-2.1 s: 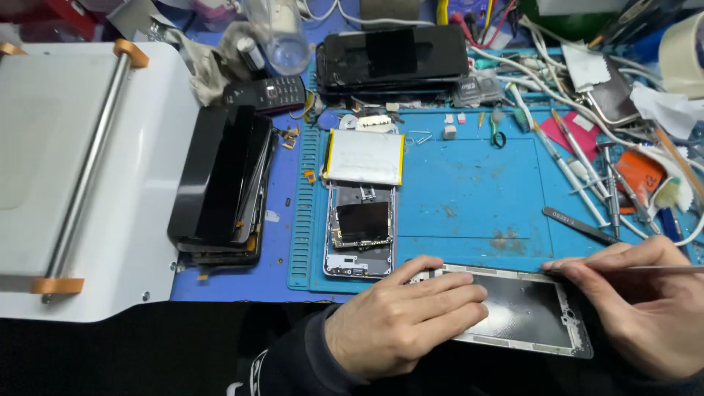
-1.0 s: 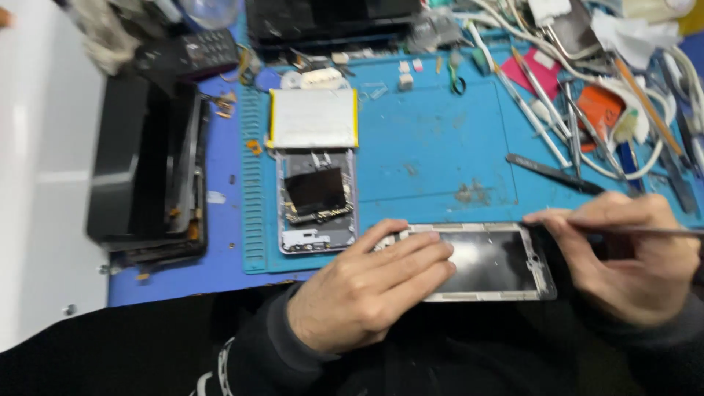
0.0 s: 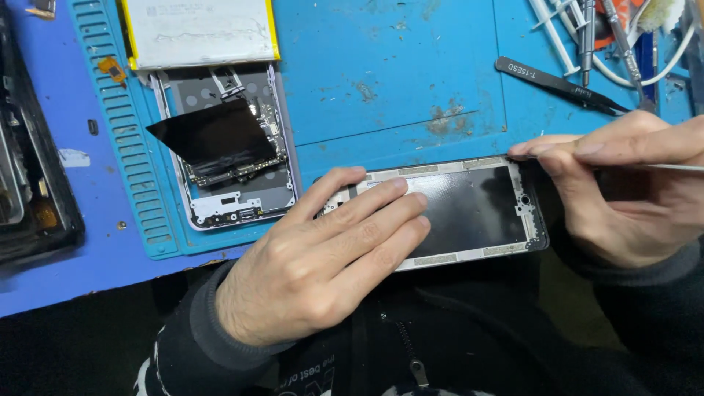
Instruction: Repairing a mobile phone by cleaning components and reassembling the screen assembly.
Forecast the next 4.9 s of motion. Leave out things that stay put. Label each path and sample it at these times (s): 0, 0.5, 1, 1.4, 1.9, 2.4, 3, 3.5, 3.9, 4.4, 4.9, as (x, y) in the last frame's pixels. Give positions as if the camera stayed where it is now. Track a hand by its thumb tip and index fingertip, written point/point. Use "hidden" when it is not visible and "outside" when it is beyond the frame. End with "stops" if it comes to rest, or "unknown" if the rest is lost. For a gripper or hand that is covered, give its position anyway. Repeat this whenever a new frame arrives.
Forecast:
phone display frame: (435, 216) (431, 219) (427, 224) (424, 228) (422, 227) (424, 221) (420, 221) (423, 224) (439, 215) (431, 209) (415, 211)
metal scalpel: (627, 165) (610, 164) (594, 165) (555, 173) (551, 158) (631, 45) (532, 100) stops
black tweezers: (561, 87) (561, 87) (561, 87) (561, 87) (561, 87) (561, 87) (546, 93) (605, 72) (632, 82) (674, 126) (674, 126)
small white toothbrush head: (657, 17) (657, 17) (657, 17) (657, 17) (657, 17) (657, 17) (657, 17) (657, 17) (657, 17) outside (580, 90)
left hand: (402, 246)/(419, 217) (401, 249)/(415, 221) (392, 251)/(413, 225) (393, 256)/(413, 232) (389, 256)/(408, 230) (390, 249)/(411, 223) (389, 255)/(409, 225) (397, 251)/(413, 225) (412, 264)/(424, 222) (380, 255)/(417, 221) (385, 272)/(388, 185)
right hand: (550, 145)/(574, 143) (561, 150)/(582, 159) (552, 148)/(580, 142) (514, 151)/(565, 132) (525, 138)/(561, 133) (607, 129)/(609, 115) (582, 121)/(577, 98) (629, 108)/(628, 81) (633, 95)/(654, 70) (623, 4)/outside (605, 102)/(608, 48)

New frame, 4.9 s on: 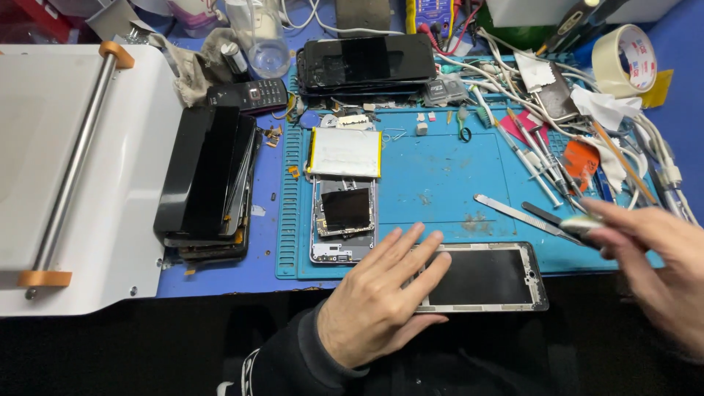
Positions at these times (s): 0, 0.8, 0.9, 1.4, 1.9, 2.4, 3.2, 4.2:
phone display frame: (462, 277) (495, 272) (506, 240) (443, 187) (426, 192) (430, 200) (403, 206) (411, 200)
small white toothbrush head: (581, 225) (535, 243) (544, 230) (510, 260) (503, 266) (484, 292) (495, 246) (494, 245)
left hand: (440, 322)/(445, 256) (471, 296)/(400, 159) (495, 303)/(393, 147) (412, 193)/(485, 173) (391, 211)/(462, 183) (397, 229)/(468, 202) (363, 226)/(431, 192) (376, 230)/(444, 194)
right hand: (597, 233)/(588, 201) (555, 252)/(565, 246) (563, 238)/(576, 246) (526, 270)/(544, 255) (531, 250)/(520, 249) (514, 273)/(505, 267) (520, 224)/(514, 230) (522, 228)/(514, 228)

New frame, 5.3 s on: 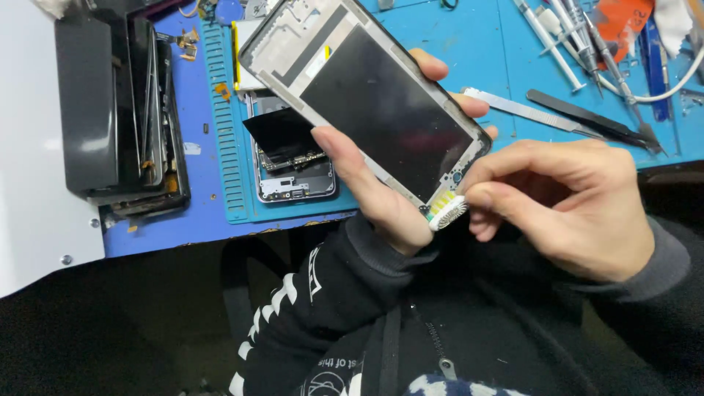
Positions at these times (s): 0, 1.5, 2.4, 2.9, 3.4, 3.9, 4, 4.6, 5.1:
phone display frame: (366, 101) (363, 92) (409, 84) (458, 98) (445, 109) (445, 98) (449, 109) (454, 146) (449, 131)
small white toothbrush head: (448, 210) (463, 159) (500, 153) (465, 210) (577, 23) (483, 219) (501, 153) (524, 81) (485, 184)
left hand: (304, 141)/(406, 78) (301, 129)/(399, 45) (347, 86)/(471, 90) (396, 72)/(482, 92) (378, 86)/(488, 76) (377, 78)/(470, 100) (390, 76)/(498, 107) (402, 112)/(498, 128) (398, 93)/(480, 128)
right hand: (478, 193)/(471, 190) (500, 140)/(491, 139) (535, 125)/(523, 123) (492, 192)/(482, 186) (617, 27)/(593, 40) (510, 201)/(498, 190) (529, 121)/(517, 116) (561, 45)/(554, 44) (511, 163)/(502, 149)

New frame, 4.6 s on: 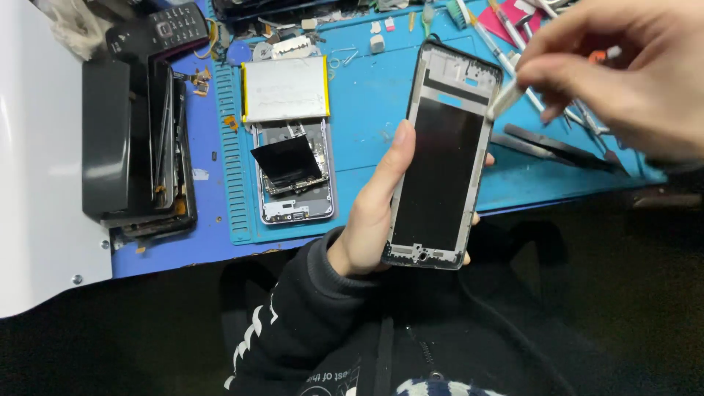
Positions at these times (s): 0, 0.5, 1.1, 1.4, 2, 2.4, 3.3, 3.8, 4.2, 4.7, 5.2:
phone display frame: (443, 156) (438, 142) (425, 154) (431, 148) (439, 139) (444, 149) (378, 85) (337, 119) (337, 120) (348, 119) (349, 113)
small white toothbrush head: (505, 99) (475, 192) (520, 34) (427, 220) (458, 150) (539, 66) (447, 222) (501, 176) (469, 143) (445, 210) (435, 199)
left hand: (395, 126)/(482, 140) (391, 109)/(466, 140) (378, 111)/(469, 121) (387, 109)/(462, 126) (382, 105)/(468, 140) (378, 108)/(479, 119) (426, 112)/(427, 24) (311, 142)/(386, 101) (313, 138)/(391, 109) (320, 129)/(398, 101) (324, 101)/(393, 89)
right hand: (534, 67)/(529, 66) (497, 171)/(488, 160) (547, 45)/(538, 36) (463, 214)/(450, 189) (507, 140)/(506, 126) (571, 40)/(554, 37) (477, 194)/(476, 200) (524, 149)/(513, 148) (486, 156)/(472, 154) (506, 133)/(501, 134) (476, 155)/(464, 151)

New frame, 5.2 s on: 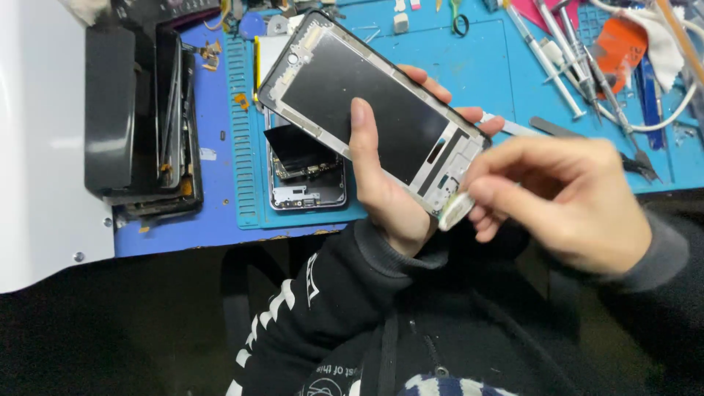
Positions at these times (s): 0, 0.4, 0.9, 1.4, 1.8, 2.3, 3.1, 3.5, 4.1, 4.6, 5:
phone display frame: (374, 119) (378, 119) (383, 118) (385, 114) (379, 121) (377, 117) (381, 117) (385, 122) (426, 116) (464, 145) (461, 153)
small white toothbrush head: (455, 210) (474, 151) (472, 166) (471, 178) (558, 97) (458, 210) (478, 193) (461, 227) (483, 210) (500, 193) (539, 119)
left hand: (349, 106)/(421, 96) (370, 98)/(414, 74) (382, 97)/(418, 75) (394, 95)/(422, 68) (392, 105)/(422, 78) (404, 108)/(427, 85) (416, 110)/(432, 84) (415, 115)/(432, 93) (353, 86)/(467, 67) (421, 91)/(507, 78) (419, 103)/(501, 108)
right hand: (502, 168)/(489, 164) (516, 123)/(501, 120) (523, 123)/(511, 120) (528, 122)/(515, 119) (602, 63)/(593, 63) (511, 150)/(503, 147) (509, 172)/(497, 167) (498, 200)/(487, 196) (526, 185)/(509, 178) (578, 125)/(567, 107) (582, 94)/(572, 82)

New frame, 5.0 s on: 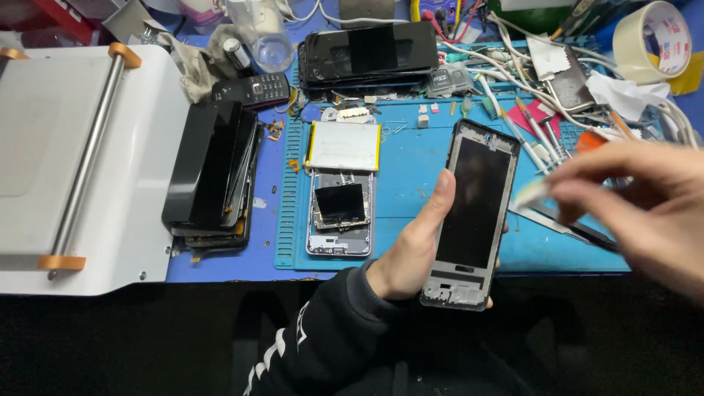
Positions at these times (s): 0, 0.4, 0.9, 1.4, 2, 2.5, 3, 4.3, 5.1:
phone display frame: (471, 216) (471, 210) (466, 206) (470, 205) (468, 208) (475, 214) (480, 214) (468, 229) (467, 224)
small white toothbrush head: (530, 195) (517, 209) (491, 221) (489, 258) (503, 210) (506, 221) (509, 227) (477, 203) (502, 209)
left hand: (440, 175)/(501, 185) (443, 172)/(507, 192) (437, 165)/(502, 165) (443, 171)/(505, 203) (438, 172)/(501, 189) (443, 179)/(491, 170) (445, 180)/(515, 187) (441, 180)/(504, 200) (437, 190)/(485, 185)
right hand: (560, 180)/(552, 171) (564, 169)/(554, 160) (522, 212)/(509, 196) (496, 276)/(489, 255) (517, 232)/(507, 219) (523, 221)/(512, 213) (536, 172)/(527, 167) (503, 209)/(497, 201) (516, 226)/(512, 217)

